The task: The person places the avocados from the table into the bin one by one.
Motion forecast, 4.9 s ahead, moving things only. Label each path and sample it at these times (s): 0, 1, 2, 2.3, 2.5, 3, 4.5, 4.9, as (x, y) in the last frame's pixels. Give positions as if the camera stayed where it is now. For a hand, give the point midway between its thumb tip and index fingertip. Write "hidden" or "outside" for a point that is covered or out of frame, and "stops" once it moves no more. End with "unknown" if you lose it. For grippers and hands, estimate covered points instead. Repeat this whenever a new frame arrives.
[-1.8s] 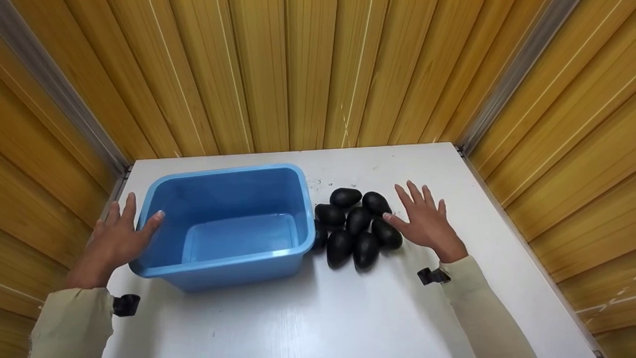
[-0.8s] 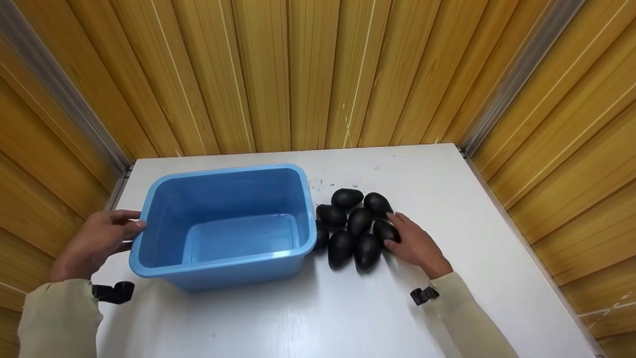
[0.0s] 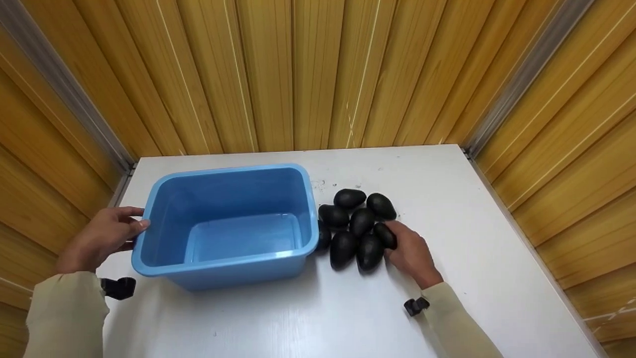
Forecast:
dark avocado: (386, 236) (391, 236) (394, 228) (396, 225) (396, 224) (397, 219) (385, 206) (380, 202)
right hand: (391, 240) (394, 241) (400, 231) (400, 230) (401, 229) (401, 223) (390, 212) (384, 208)

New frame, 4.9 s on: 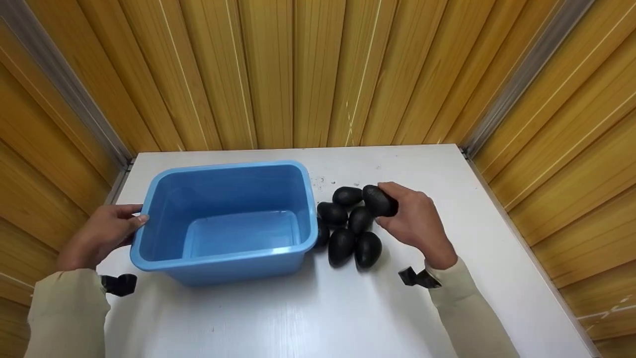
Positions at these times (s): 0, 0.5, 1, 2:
dark avocado: (380, 200) (372, 195) (366, 192) (343, 182)
right hand: (383, 206) (375, 201) (369, 195) (345, 188)

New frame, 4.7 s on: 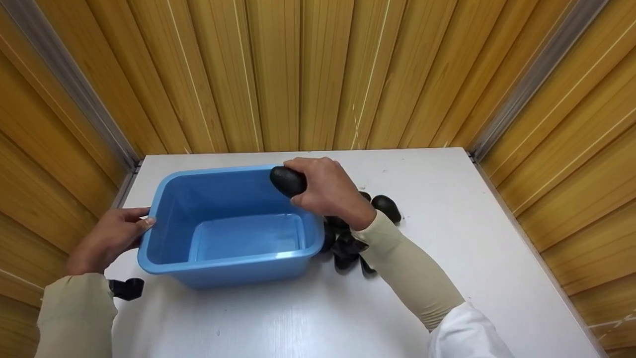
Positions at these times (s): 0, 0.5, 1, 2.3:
dark avocado: (288, 181) (277, 180) (266, 179) (232, 178)
right hand: (293, 189) (283, 190) (273, 188) (234, 189)

